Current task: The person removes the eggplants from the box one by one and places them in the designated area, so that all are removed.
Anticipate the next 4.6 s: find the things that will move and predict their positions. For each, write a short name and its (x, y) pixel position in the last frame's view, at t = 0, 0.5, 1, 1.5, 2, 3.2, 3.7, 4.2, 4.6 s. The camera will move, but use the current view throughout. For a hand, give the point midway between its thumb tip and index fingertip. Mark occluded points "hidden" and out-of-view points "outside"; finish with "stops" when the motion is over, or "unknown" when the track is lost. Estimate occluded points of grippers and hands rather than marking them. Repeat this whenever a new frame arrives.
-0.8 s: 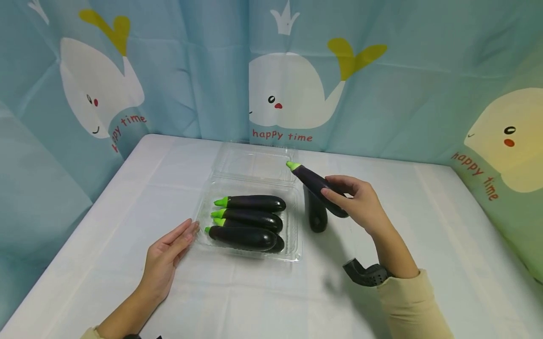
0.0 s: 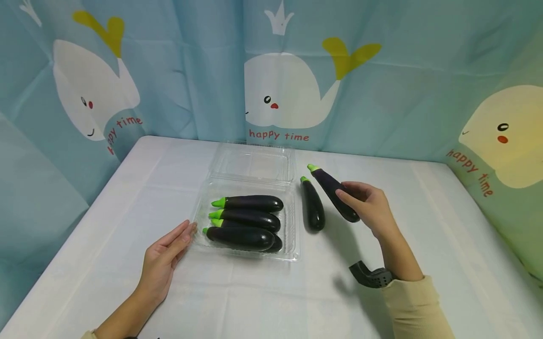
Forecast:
dark purple eggplant: (335, 193) (336, 196) (334, 198) (331, 200) (329, 203) stops
right hand: (350, 188) (349, 189) (348, 192) (345, 195) (343, 198) (332, 184) (314, 186) (290, 198) (270, 213)

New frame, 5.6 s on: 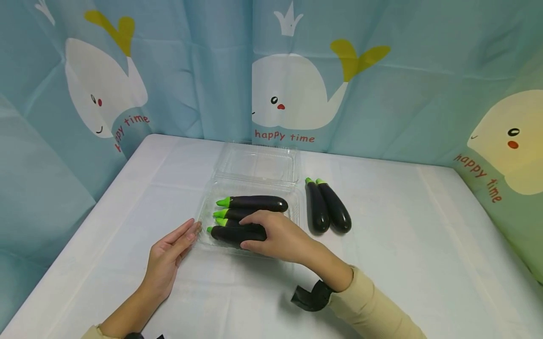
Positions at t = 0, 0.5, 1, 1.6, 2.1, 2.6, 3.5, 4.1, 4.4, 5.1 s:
dark purple eggplant: (243, 235) (246, 229) (265, 213) (297, 200) (326, 197) (344, 196) (354, 196) (351, 202) stops
right hand: (251, 235) (256, 232) (279, 217) (317, 203) (344, 199) (364, 196) (371, 194) (368, 197) (367, 199) (365, 202)

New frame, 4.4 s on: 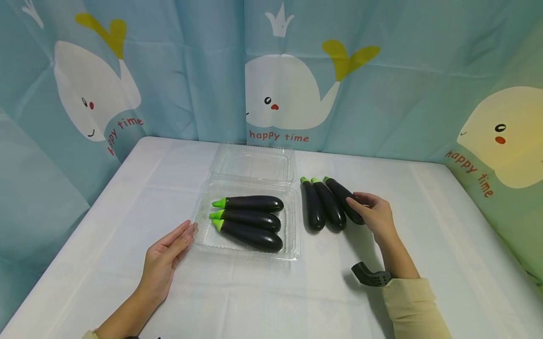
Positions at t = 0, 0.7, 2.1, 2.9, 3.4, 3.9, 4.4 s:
right hand: (361, 196) (359, 199) (333, 188) (289, 208) (268, 224) (260, 235) (257, 240)

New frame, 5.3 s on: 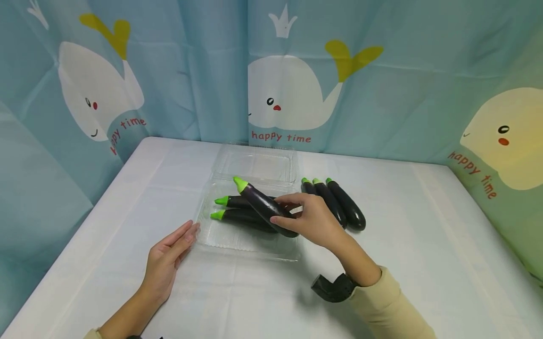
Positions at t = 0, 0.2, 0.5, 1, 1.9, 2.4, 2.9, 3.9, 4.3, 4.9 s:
dark purple eggplant: (266, 207) (279, 199) (294, 195) (329, 186) (369, 185) (375, 186) (373, 192) (362, 203) stops
right hand: (283, 212) (296, 206) (310, 200) (346, 190) (388, 188) (392, 188) (390, 192) (380, 201) (380, 202) (393, 186)

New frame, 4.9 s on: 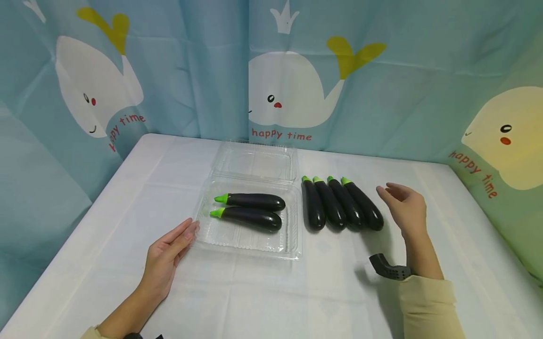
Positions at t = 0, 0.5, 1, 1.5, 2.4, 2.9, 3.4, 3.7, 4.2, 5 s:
dark purple eggplant: (247, 218) (247, 218) (247, 218) (247, 218) (247, 218) (247, 218) (247, 216) (246, 218) (246, 210) (285, 188)
right hand: (394, 185) (378, 173) (353, 177) (336, 181) (295, 203) (279, 212) (269, 219) (268, 222) (269, 216) (308, 199)

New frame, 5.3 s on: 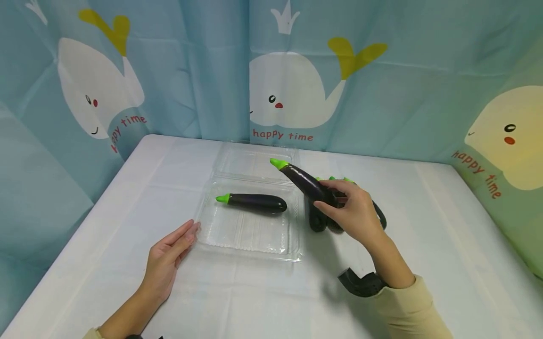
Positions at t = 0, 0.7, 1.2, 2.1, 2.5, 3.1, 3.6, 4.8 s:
dark purple eggplant: (305, 183) (347, 178) (372, 180) (387, 192) (383, 199) (382, 201) (378, 201) (365, 186)
right hand: (328, 195) (368, 191) (393, 190) (406, 197) (402, 203) (400, 204) (400, 202) (352, 176)

